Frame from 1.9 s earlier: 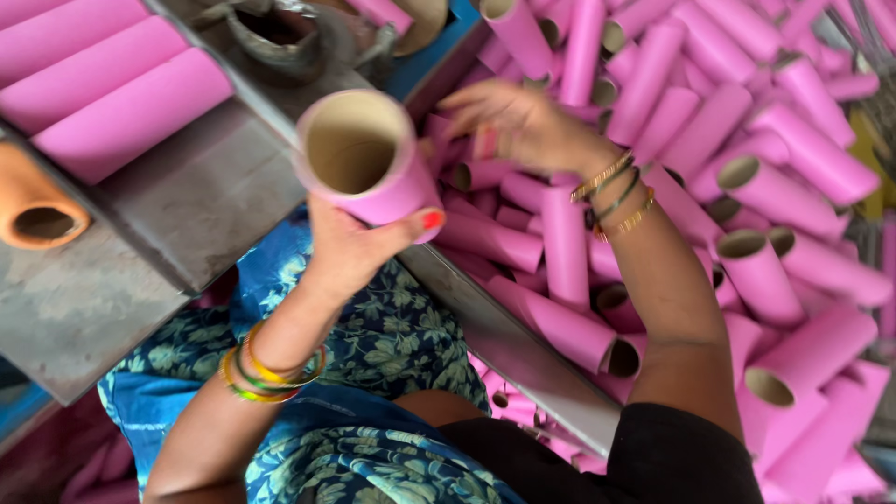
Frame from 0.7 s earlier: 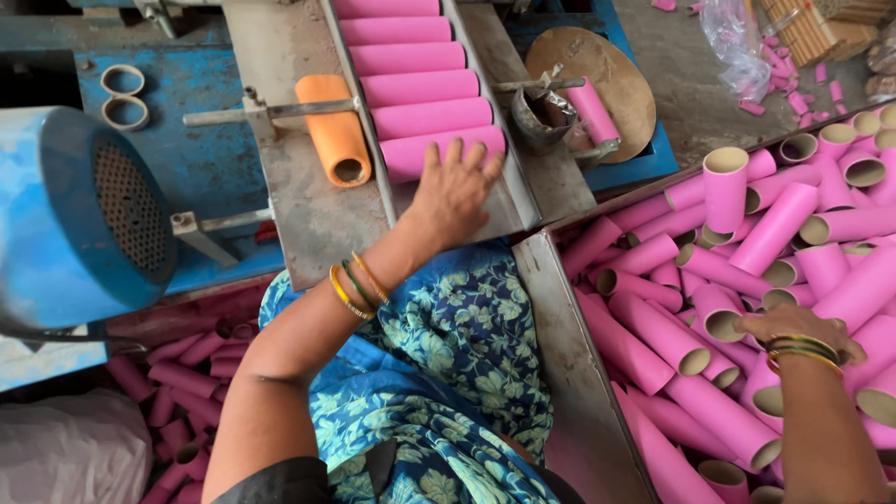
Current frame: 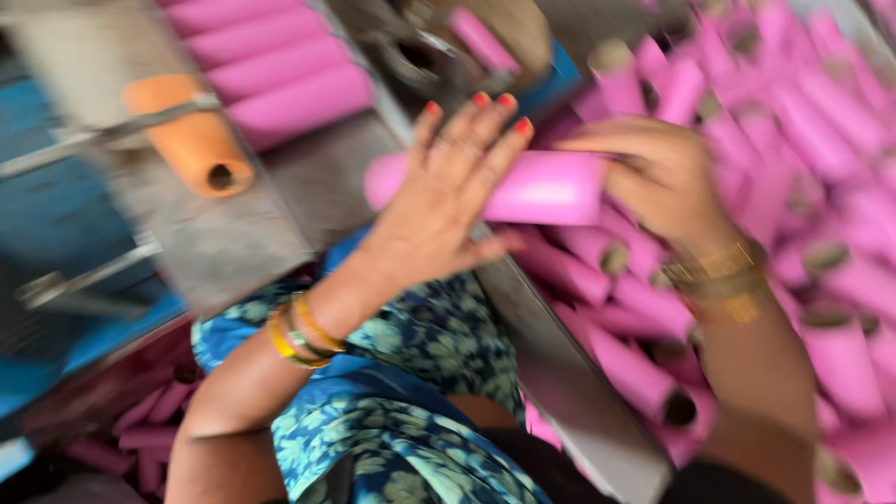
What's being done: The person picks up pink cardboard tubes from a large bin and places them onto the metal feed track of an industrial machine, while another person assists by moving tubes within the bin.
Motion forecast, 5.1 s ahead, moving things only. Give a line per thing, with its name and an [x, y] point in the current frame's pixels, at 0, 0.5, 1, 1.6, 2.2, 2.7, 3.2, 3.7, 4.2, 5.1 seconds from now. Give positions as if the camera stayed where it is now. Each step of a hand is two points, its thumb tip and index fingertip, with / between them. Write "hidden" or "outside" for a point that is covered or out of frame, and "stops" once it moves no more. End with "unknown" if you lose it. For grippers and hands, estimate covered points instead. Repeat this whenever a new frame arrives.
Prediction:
pink cardboard tube: [487, 186] [374, 165] [381, 158] [320, 82] stops
pink cardboard tube: hidden hidden [668, 212] [387, 128] [360, 124] [326, 80] stops
pink cardboard tube: hidden [657, 227] [659, 237] [412, 177] [389, 161] [346, 115] stops
pink cardboard tube: hidden hidden hidden hidden [551, 274] [396, 169] [371, 164] [378, 169] [201, 297] [318, 410]
pink cardboard tube: hidden hidden hidden hidden hidden hidden hidden hidden [643, 315] [432, 145]
left hand: [502, 244]/[508, 143] [405, 195]/[413, 122] [415, 176]/[430, 130] [410, 213]/[393, 100] [406, 188]/[393, 107] [287, 175]/[270, 110] [346, 170]/[337, 139] [318, 143]/[312, 126] [200, 332]/[100, 242] [314, 398]/[328, 354]
right hand: [601, 169]/[588, 151] [685, 297]/[674, 247] [717, 238]/[701, 215] [452, 147]/[442, 127] [576, 294]/[566, 255] [404, 212]/[392, 151] [581, 179]/[573, 148] [611, 260]/[612, 238] [611, 303]/[624, 256] [429, 199]/[397, 142]

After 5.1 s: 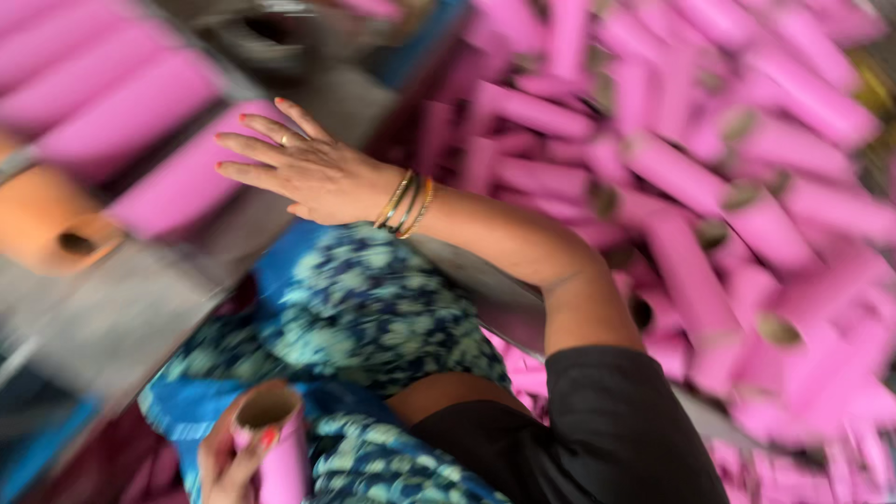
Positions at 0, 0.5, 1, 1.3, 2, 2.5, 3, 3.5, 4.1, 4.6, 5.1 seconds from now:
pink cardboard tube: [277, 448] [347, 386] [269, 463] [272, 453] [265, 334] [218, 195] [90, 117] stops
pink cardboard tube: [196, 171] outside outside outside outside outside outside outside hidden hidden hidden
pink cardboard tube: hidden [692, 138] [432, 164] [218, 185] [54, 86] stops
pink cardboard tube: hidden hidden hidden hidden [529, 128] [490, 54] [254, 186] [166, 162] [128, 139] stops
pink cardboard tube: hidden hidden hidden hidden hidden hidden [504, 226] [526, 231] [321, 172] [198, 191] [150, 162]
pink cardboard tube: hidden hidden hidden hidden hidden hidden hidden hidden [484, 146] [488, 152] [244, 197]
left hand: [265, 441]/[270, 389] [350, 366]/[342, 320] [261, 412]/[304, 367] [251, 402]/[310, 371] [332, 365]/[277, 286] [280, 176]/[249, 122] [332, 202]/[289, 115] [263, 184]/[218, 102] [369, 203]/[347, 120] [403, 221]/[331, 89] [259, 221]/[249, 148]
right hand: [309, 200]/[238, 153] [635, 181]/[635, 157] unknown

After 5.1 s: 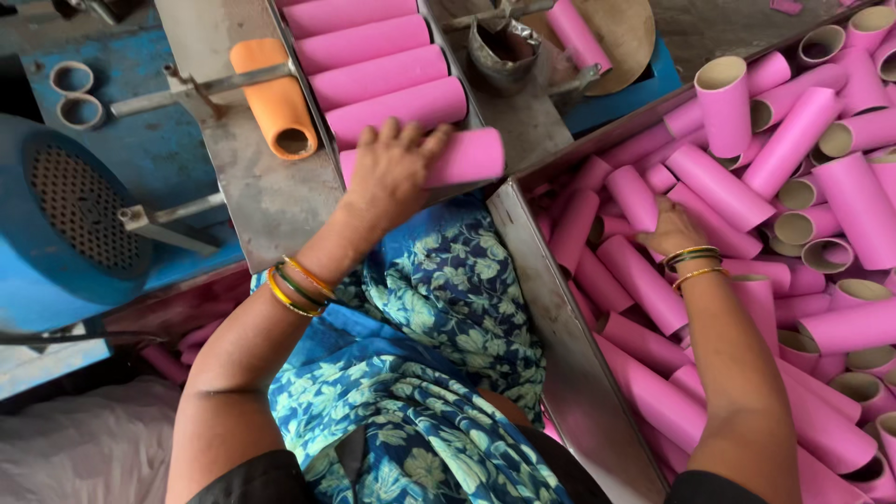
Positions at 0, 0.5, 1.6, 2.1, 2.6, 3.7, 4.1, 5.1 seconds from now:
pink cardboard tube: [423, 158] [391, 44] [391, 44] [391, 44] [391, 44] [391, 44] [391, 44] hidden
pink cardboard tube: [633, 199] [609, 188] hidden hidden outside stops
pink cardboard tube: hidden hidden [678, 150] [674, 142] [712, 111] [442, 164] [418, 129] [411, 35]
pink cardboard tube: hidden hidden [782, 148] [706, 107] [670, 58] [424, 90] [388, 4] [388, 4]
pink cardboard tube: hidden hidden hidden hidden hidden [614, 213] [571, 200] [666, 45]
left hand: [427, 182]/[453, 122] [584, 201]/[651, 144] unknown
right hand: [631, 240]/[653, 200] [705, 181]/[690, 142] [717, 171]/[733, 161] [715, 149]/[712, 141] [772, 91]/[774, 85] [596, 205]/[603, 172] [597, 203]/[588, 169] [671, 126]/[648, 18]

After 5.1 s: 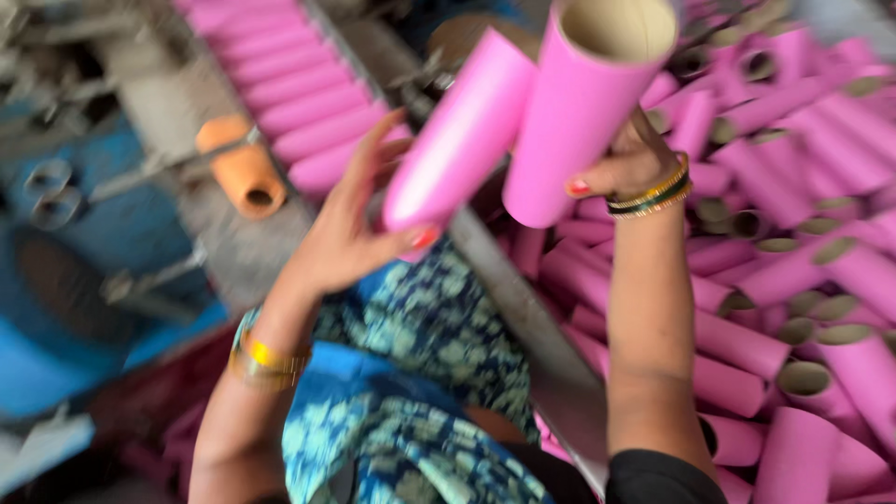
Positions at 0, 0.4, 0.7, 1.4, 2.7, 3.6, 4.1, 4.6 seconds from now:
pink cardboard tube: [459, 140] [402, 113] [411, 173] [379, 154] [343, 118] stops
pink cardboard tube: [588, 105] [450, 201] [430, 208] [403, 183] [353, 151] stops
pink cardboard tube: hidden hidden hidden hidden [438, 206] [377, 198] [340, 113] [340, 113]
left hand: [423, 230]/[376, 110] [393, 172]/[367, 71] [412, 199]/[410, 130] [398, 190]/[393, 163] [445, 235]/[468, 172] [388, 248]/[378, 192] [139, 300]/[61, 271] [280, 273]/[249, 230]
right hand: [586, 175]/[551, 96] [452, 205]/[450, 192] [436, 220]/[432, 206] [573, 151]/[576, 146] [530, 224]/[532, 153] [560, 273]/[565, 208] [519, 239]/[530, 171] [564, 221]/[607, 142]

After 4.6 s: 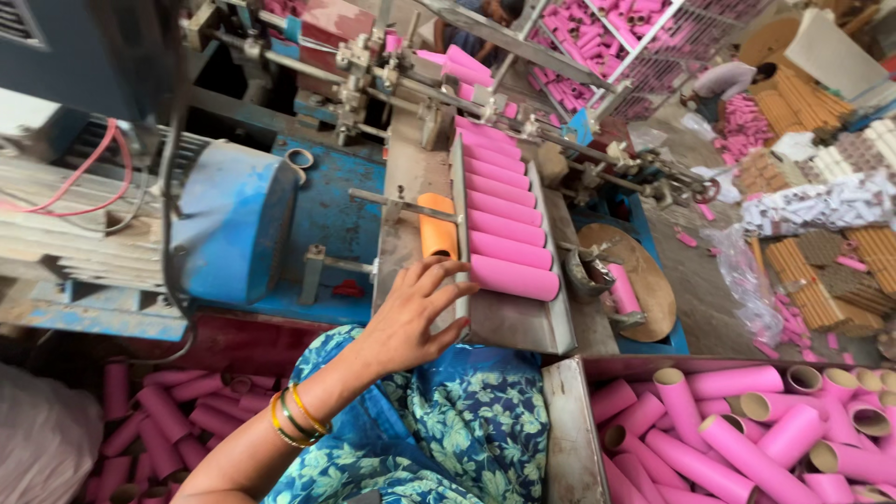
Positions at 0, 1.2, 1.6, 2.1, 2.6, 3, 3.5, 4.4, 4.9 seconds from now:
pink cardboard tube: hidden [555, 304] [527, 290] [519, 267] [525, 229] [509, 247] stops
pink cardboard tube: hidden [665, 401] [539, 347] [540, 315] [543, 307] [524, 298] [510, 245] stops
pink cardboard tube: hidden hidden hidden hidden hidden hidden [617, 413] [506, 296] [508, 280]
left hand: [464, 323]/[475, 285] [531, 310]/[553, 287] [512, 298]/[527, 273] [512, 362]/[545, 310] [545, 208]/[544, 206] [492, 304]/[520, 278] [526, 354]/[551, 320] [503, 306]/[536, 282] [510, 316]/[537, 278]
right hand: [658, 407]/[703, 367] [640, 426]/[618, 398] [530, 358]/[510, 349] [507, 359]/[521, 335] [525, 344]/[547, 331] [570, 389]/[579, 368] [609, 431]/[611, 428] [590, 492]/[606, 468] [603, 495]/[623, 467]

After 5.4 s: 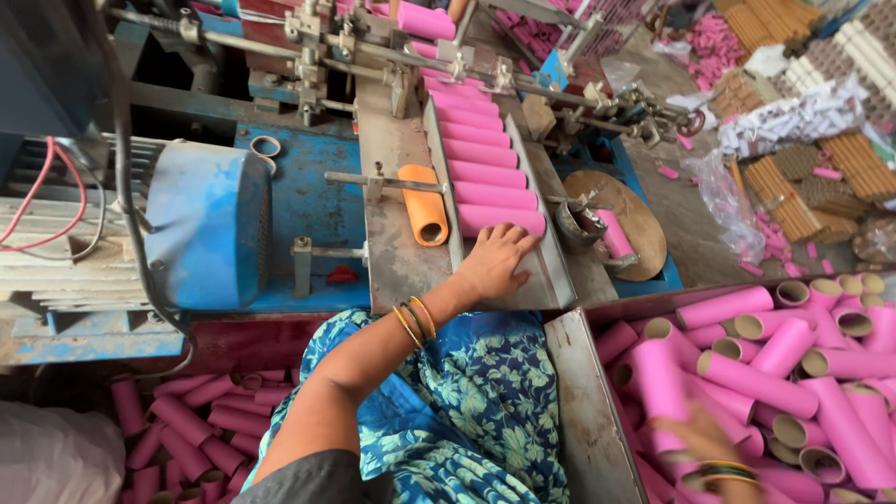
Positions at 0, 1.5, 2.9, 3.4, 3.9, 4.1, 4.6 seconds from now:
pink cardboard tube: [501, 221] [480, 191] stops
pink cardboard tube: [662, 392] [547, 234] [487, 210] stops
pink cardboard tube: hidden hidden [669, 276] [492, 255] [499, 252] [501, 253] [489, 242]
pink cardboard tube: hidden hidden [653, 314] [507, 290] [513, 284] [515, 285] [503, 274]
pink cardboard tube: hidden hidden hidden hidden [662, 368] [662, 345] [670, 340]
left hand: [520, 281]/[537, 239] [511, 245]/[518, 215] [490, 260]/[499, 252] [506, 314]/[515, 241] [511, 295]/[504, 249] [509, 288]/[500, 248] [508, 273]/[491, 247]
right hand: [656, 421]/[679, 402] [670, 337]/[680, 321] [739, 314]/[730, 299] [561, 282]/[552, 271] [628, 360]/[673, 329] [634, 357]/[676, 324] [647, 341]/[686, 332]

